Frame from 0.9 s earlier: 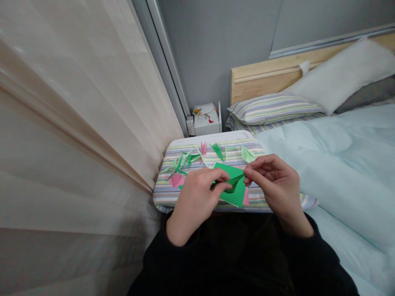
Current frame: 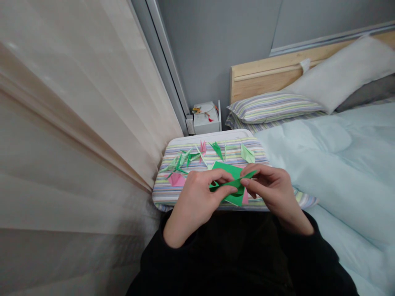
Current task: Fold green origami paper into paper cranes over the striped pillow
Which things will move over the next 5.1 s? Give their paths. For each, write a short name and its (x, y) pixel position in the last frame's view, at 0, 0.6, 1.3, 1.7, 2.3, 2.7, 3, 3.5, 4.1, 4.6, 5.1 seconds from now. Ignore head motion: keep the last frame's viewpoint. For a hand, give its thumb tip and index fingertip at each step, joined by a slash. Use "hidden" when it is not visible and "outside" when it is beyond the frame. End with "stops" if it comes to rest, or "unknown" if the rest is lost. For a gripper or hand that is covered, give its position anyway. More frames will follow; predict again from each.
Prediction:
partly folded green origami paper: (231, 185) (230, 195) (223, 203) (221, 205) (220, 206) (220, 206) (220, 206) (221, 204) (226, 203) stops
left hand: (237, 188)/(236, 186) (232, 187)/(231, 187) (228, 193)/(225, 194) (228, 192)/(227, 193) (227, 192)/(227, 193) (228, 193)/(225, 194) (228, 196)/(225, 197) (228, 192)/(227, 193) (231, 192)/(231, 190) (228, 194)/(230, 194) (228, 192)/(230, 191)
right hand: (240, 181)/(242, 182) (245, 182)/(251, 172) (232, 194)/(241, 192) (232, 191)/(239, 190) (229, 195)/(235, 193) (230, 195)/(240, 194) (231, 199)/(239, 197) (233, 192)/(237, 195) (236, 184)/(246, 183) (238, 197)/(247, 190) (237, 191)/(245, 182)

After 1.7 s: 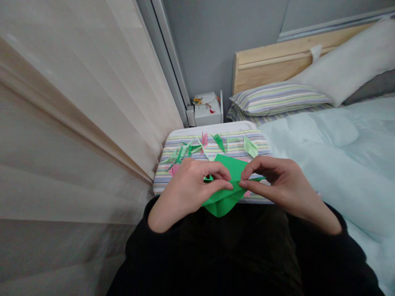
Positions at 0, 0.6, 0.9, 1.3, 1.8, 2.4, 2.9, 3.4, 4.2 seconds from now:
partly folded green origami paper: (225, 197) (223, 198) (223, 198) (223, 198) (224, 196) (230, 196) (229, 197) (230, 194) (232, 186)
left hand: (232, 185)/(231, 186) (231, 184)/(230, 185) (231, 186)/(228, 186) (231, 189)/(228, 189) (231, 185)/(230, 186) (235, 185)/(236, 183) (232, 187)/(234, 187) (232, 185)/(234, 184) (233, 180)/(234, 177)
right hand: (237, 184)/(243, 183) (233, 188)/(239, 186) (234, 188)/(244, 187) (234, 192)/(243, 190) (237, 185)/(241, 188) (241, 177)/(251, 175) (243, 190)/(252, 183) (242, 184)/(251, 174) (243, 175)/(252, 165)

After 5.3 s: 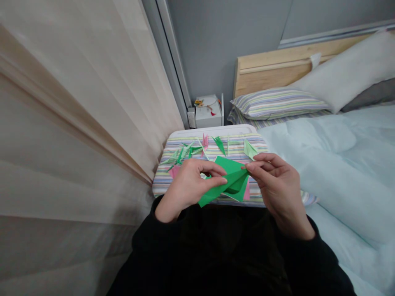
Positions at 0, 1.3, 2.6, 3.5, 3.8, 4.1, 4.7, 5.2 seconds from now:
partly folded green origami paper: (226, 183) (228, 194) (225, 201) (228, 197) (228, 199) (228, 201) (231, 201) (240, 184)
left hand: (229, 180)/(228, 178) (251, 171)/(244, 174) (247, 168)/(240, 163) (250, 165)/(243, 168) (250, 165)/(244, 167) (246, 161)/(242, 163) (251, 173)/(243, 168) (246, 177)/(240, 180)
right hand: (246, 164)/(254, 159) (232, 177)/(236, 181) (231, 177)/(235, 183) (235, 175)/(239, 187) (234, 178)/(238, 188) (232, 181)/(237, 192) (239, 175)/(244, 184) (251, 168)/(252, 172)

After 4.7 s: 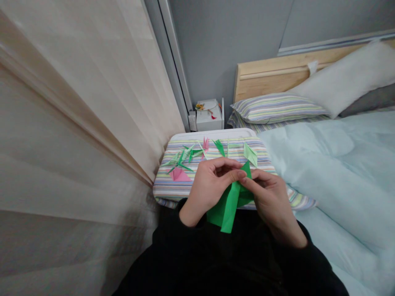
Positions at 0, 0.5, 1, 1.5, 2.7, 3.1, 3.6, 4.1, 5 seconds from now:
partly folded green origami paper: (231, 201) (239, 186) (239, 185) (237, 190) (233, 188) (232, 188) (231, 190) (230, 188) (229, 187)
left hand: (250, 174)/(242, 170) (245, 178)/(239, 182) (244, 179)/(237, 182) (246, 186)/(236, 181) (241, 186)/(230, 179) (245, 186)/(231, 177) (239, 186)/(230, 181) (237, 186)/(227, 179) (233, 184)/(224, 180)
right hand: (238, 177)/(243, 186) (249, 170)/(251, 173) (250, 171)/(250, 170) (248, 173)/(251, 176) (244, 171)/(249, 173) (239, 177)/(240, 173) (248, 167)/(250, 168) (243, 169)/(245, 165) (260, 155)/(260, 157)

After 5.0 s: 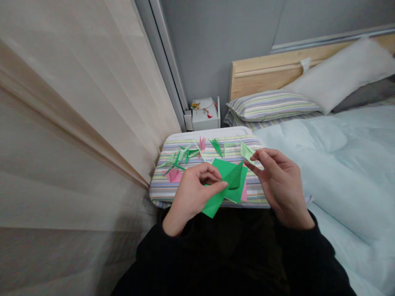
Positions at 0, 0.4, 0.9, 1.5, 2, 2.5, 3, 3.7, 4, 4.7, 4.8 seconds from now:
partly folded green origami paper: (226, 188) (226, 193) (224, 201) (227, 202) (230, 186) (230, 196) (229, 200) (241, 201) (237, 200) (226, 204) (225, 195)
left hand: (230, 185)/(220, 181) (236, 178)/(229, 172) (235, 173)/(227, 177) (229, 167)/(225, 170) (231, 180)/(232, 168) (235, 178)/(237, 175) (232, 170)/(233, 175) (226, 181)/(223, 180) (228, 175)/(218, 181) (225, 167)/(213, 180) (224, 169)/(218, 173)
right hand: (256, 155)/(256, 156) (231, 173)/(233, 176) (228, 178)/(230, 179) (220, 188)/(227, 194) (235, 171)/(243, 168) (233, 176)/(237, 182) (228, 179)/(231, 183) (232, 185)/(229, 192) (228, 182)/(230, 187) (222, 188)/(231, 177) (225, 186)/(235, 176)

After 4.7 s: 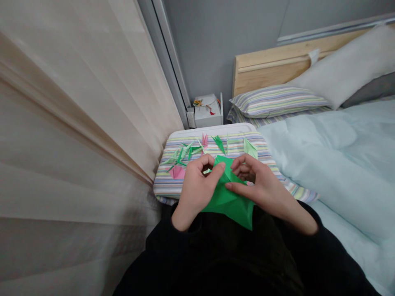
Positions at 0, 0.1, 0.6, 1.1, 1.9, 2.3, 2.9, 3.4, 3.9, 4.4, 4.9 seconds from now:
partly folded green origami paper: (230, 199) (228, 191) (234, 204) (233, 201) (234, 215) (226, 181) (232, 189) (235, 196) (248, 215) (257, 215) (261, 223)
left hand: (228, 163)/(217, 175) (227, 165)/(221, 169) (228, 176)/(219, 169) (226, 174)/(219, 179) (212, 161)/(204, 171) (231, 171)/(223, 165) (228, 172)/(223, 167) (231, 169)/(224, 167) (232, 173)/(230, 175) (233, 189)/(228, 187) (230, 188)/(226, 191)
right hand: (225, 184)/(234, 173) (229, 182)/(238, 172) (227, 183)/(226, 179) (229, 179)/(229, 184) (226, 186)/(227, 191) (232, 173)/(232, 181) (233, 174)/(232, 177) (228, 172)/(228, 179) (225, 176)/(231, 185) (226, 185)/(234, 195) (229, 198)/(239, 203)

